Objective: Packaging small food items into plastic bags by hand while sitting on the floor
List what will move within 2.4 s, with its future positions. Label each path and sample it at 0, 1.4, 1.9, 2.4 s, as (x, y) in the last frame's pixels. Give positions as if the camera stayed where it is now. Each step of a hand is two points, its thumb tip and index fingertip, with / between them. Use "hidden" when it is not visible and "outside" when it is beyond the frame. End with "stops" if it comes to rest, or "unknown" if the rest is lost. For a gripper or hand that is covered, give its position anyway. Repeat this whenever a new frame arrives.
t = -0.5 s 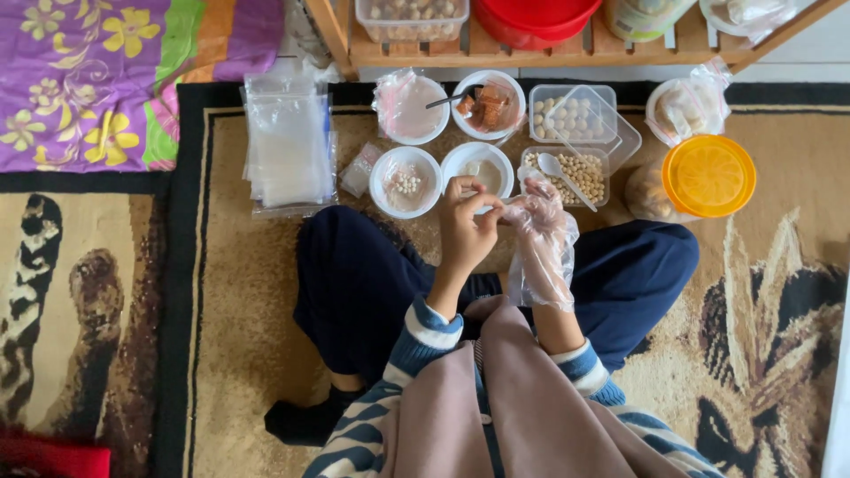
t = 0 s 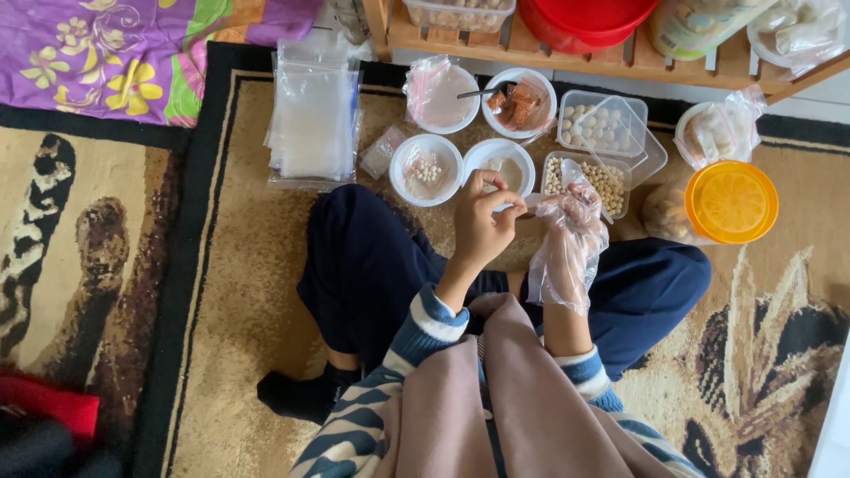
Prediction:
left hand: (523, 205)/(516, 211) (531, 214)/(525, 214) (499, 196)/(493, 194) (398, 176)/(394, 168)
right hand: (540, 200)/(547, 208) (534, 206)/(550, 208) (546, 190)/(557, 199) (456, 150)/(460, 142)

